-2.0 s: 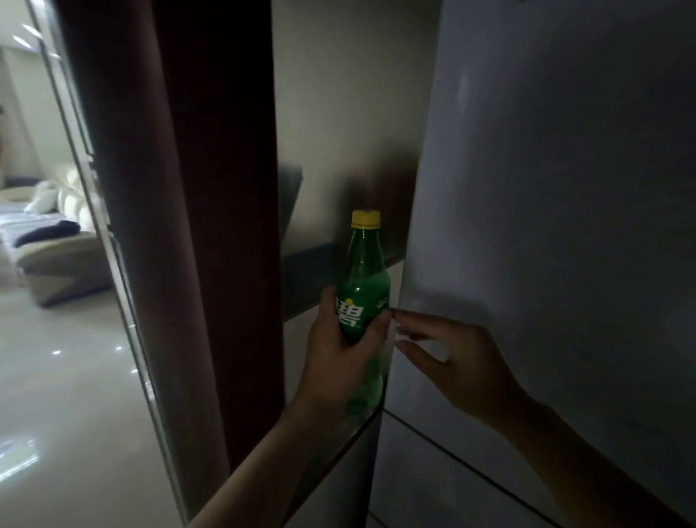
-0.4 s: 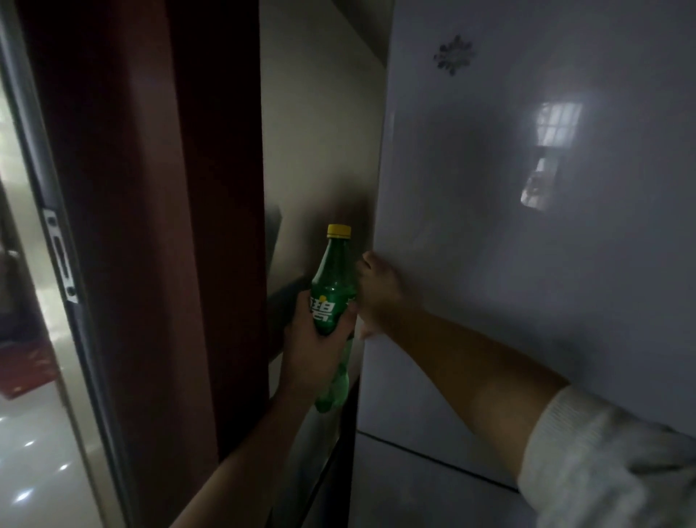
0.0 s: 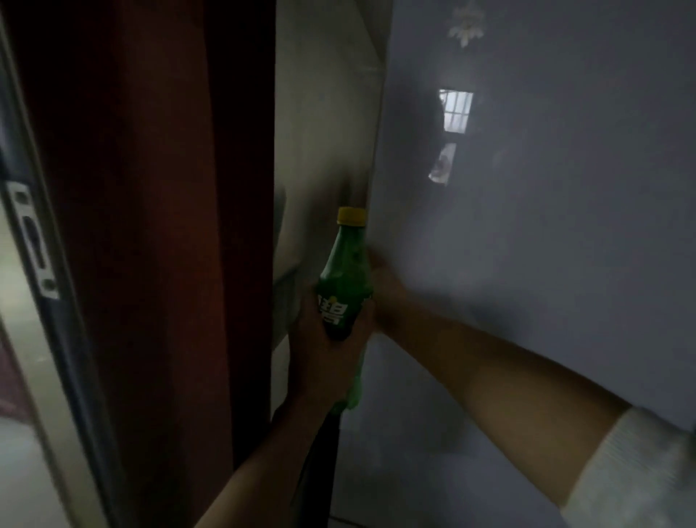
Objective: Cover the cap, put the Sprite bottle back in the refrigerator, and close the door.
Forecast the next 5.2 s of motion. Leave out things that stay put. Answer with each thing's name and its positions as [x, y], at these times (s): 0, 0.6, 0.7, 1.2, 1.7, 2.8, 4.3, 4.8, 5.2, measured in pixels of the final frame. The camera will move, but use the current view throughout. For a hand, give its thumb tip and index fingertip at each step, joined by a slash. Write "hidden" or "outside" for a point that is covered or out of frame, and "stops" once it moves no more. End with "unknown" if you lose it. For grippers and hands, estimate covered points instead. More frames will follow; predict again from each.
green Sprite bottle with yellow cap: [344, 305] [363, 437] outside hidden hidden hidden hidden outside [568, 347]
white refrigerator door with snowflake logo: [532, 219] [562, 252] [553, 284] [647, 309] outside outside outside stops
left hand: [375, 304]/[351, 284] [396, 417]/[356, 407] [408, 513]/[364, 495] unknown

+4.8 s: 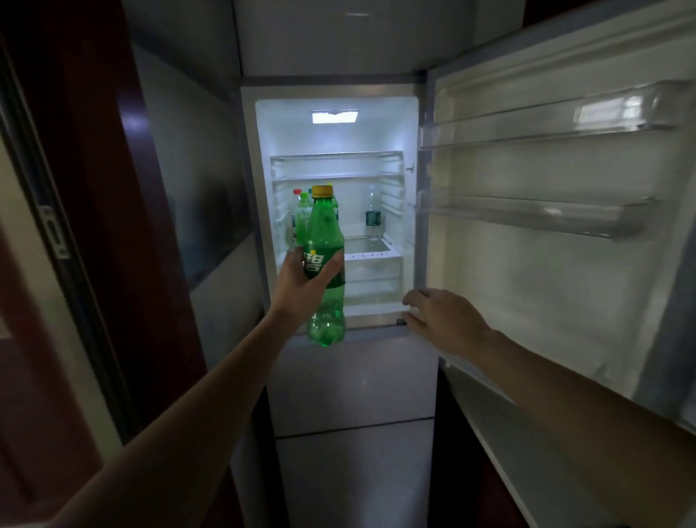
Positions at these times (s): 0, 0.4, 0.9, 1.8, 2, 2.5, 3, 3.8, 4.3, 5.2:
green Sprite bottle with yellow cap: [324, 263] [322, 238] [334, 224] [346, 214] [350, 214] stops
left hand: [342, 253]/[337, 257] [337, 229]/[322, 230] [340, 216]/[333, 215] [352, 214]/[349, 208] [355, 213]/[352, 207] [357, 208]/[349, 204] [358, 209]/[350, 204] [342, 236]/[339, 241] [378, 251]/[371, 255] [425, 297]/[417, 302]
right hand: [405, 312]/[408, 303] [370, 268]/[366, 257] [343, 241]/[345, 214] [351, 225]/[353, 212] [353, 225]/[356, 213] [355, 224]/[359, 213] [358, 224]/[361, 213] [375, 240]/[378, 241] [392, 252]/[396, 253] [491, 310]/[497, 317]

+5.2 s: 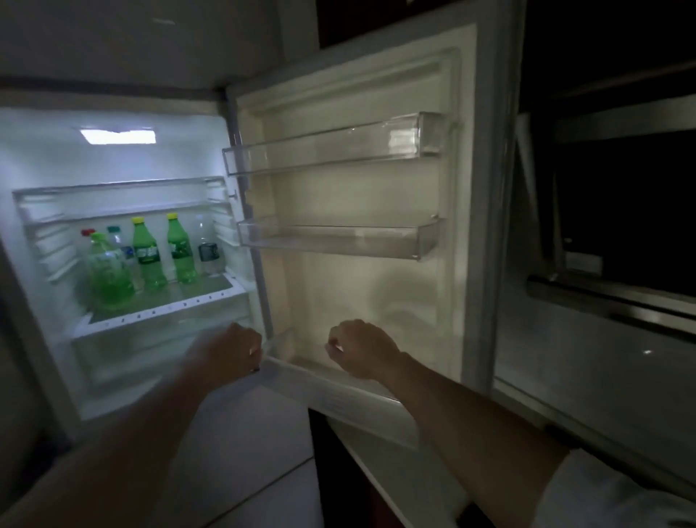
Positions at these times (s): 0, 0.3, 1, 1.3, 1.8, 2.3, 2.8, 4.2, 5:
white refrigerator door with snowflake logo: [359, 240] [359, 240] [369, 212] [373, 217] [365, 220] [299, 266] [155, 265] [136, 257] [132, 238]
left hand: [259, 344]/[252, 350] [330, 373]/[317, 374] [541, 238]/[555, 204] [521, 260]/[499, 220] [520, 268]/[499, 219] [418, 307]/[385, 274] [93, 314]/[11, 160] outside outside
right hand: [329, 341]/[337, 346] [407, 384]/[416, 387] [508, 298]/[509, 289] [504, 280]/[482, 295] [498, 294]/[480, 317] [361, 396]/[379, 394] [55, 497]/[124, 346] outside [32, 350]/[3, 308]

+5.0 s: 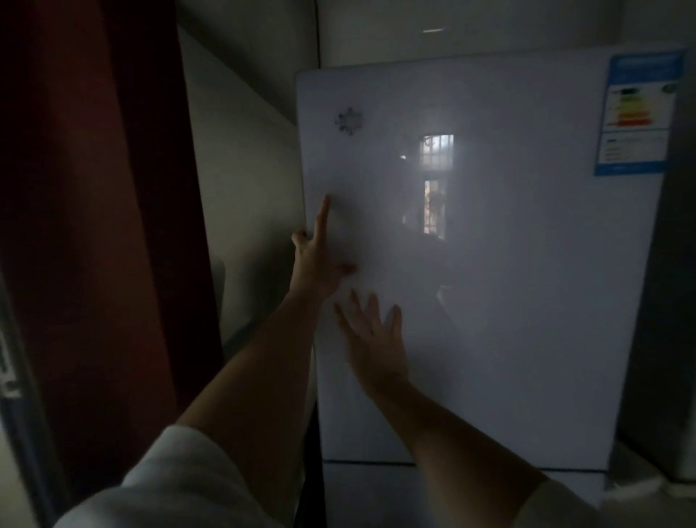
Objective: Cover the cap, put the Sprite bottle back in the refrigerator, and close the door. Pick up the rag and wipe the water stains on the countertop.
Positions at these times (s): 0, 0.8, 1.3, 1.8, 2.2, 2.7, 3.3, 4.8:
white refrigerator door with snowflake logo: [473, 267] [538, 341] hidden hidden hidden hidden hidden hidden
left hand: [351, 271]/[320, 200] outside unknown
right hand: [354, 354]/[343, 310] outside unknown

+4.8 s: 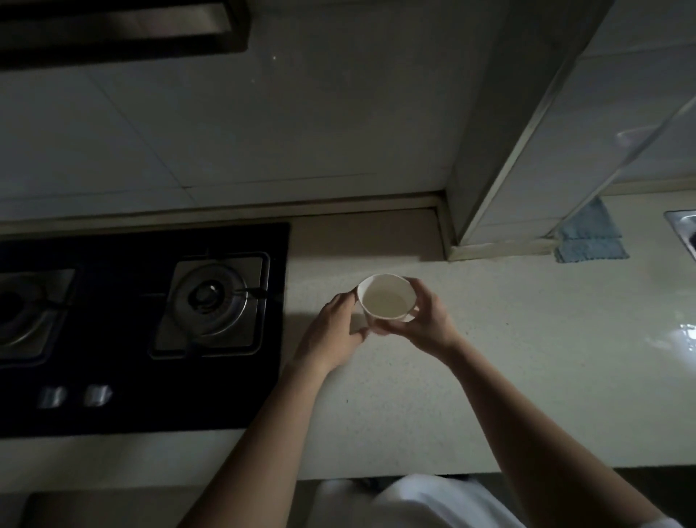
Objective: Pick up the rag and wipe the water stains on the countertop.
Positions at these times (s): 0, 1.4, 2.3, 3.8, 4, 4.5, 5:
red paper cup: [386, 304] outside outside outside outside outside outside
left hand: [371, 328]/[361, 290] outside outside outside outside outside outside
right hand: [378, 325]/[395, 284] outside outside outside outside outside outside

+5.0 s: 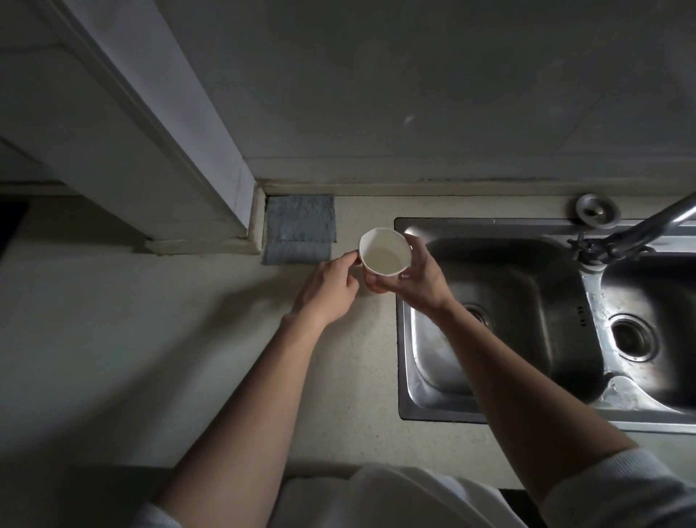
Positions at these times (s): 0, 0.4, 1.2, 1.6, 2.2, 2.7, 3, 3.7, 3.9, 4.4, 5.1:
red paper cup: [383, 258] [382, 277] [379, 288] [387, 284] stops
blue-gray rag: [299, 229] [299, 229] [299, 229] [299, 229] [299, 229] [299, 229] [299, 229] [301, 231] [300, 233] [300, 236] [273, 243]
left hand: [349, 273]/[362, 251] [346, 289]/[357, 265] [341, 310]/[347, 287] [309, 330]/[317, 317] [216, 327]/[229, 316] [242, 273]/[248, 264] [267, 226]/[282, 220] [267, 198]/[275, 187] [269, 201]/[280, 185] [280, 212]/[288, 203] [231, 240]/[247, 225]
right hand: [370, 279]/[395, 238] [366, 300]/[394, 254] [365, 319]/[393, 276] [381, 336]/[395, 324] [274, 348]/[297, 331] [280, 254]/[291, 244] [303, 228]/[314, 222] [321, 211]/[329, 200] [318, 203]/[332, 192] [322, 212]/[329, 190] [300, 217]/[298, 218]

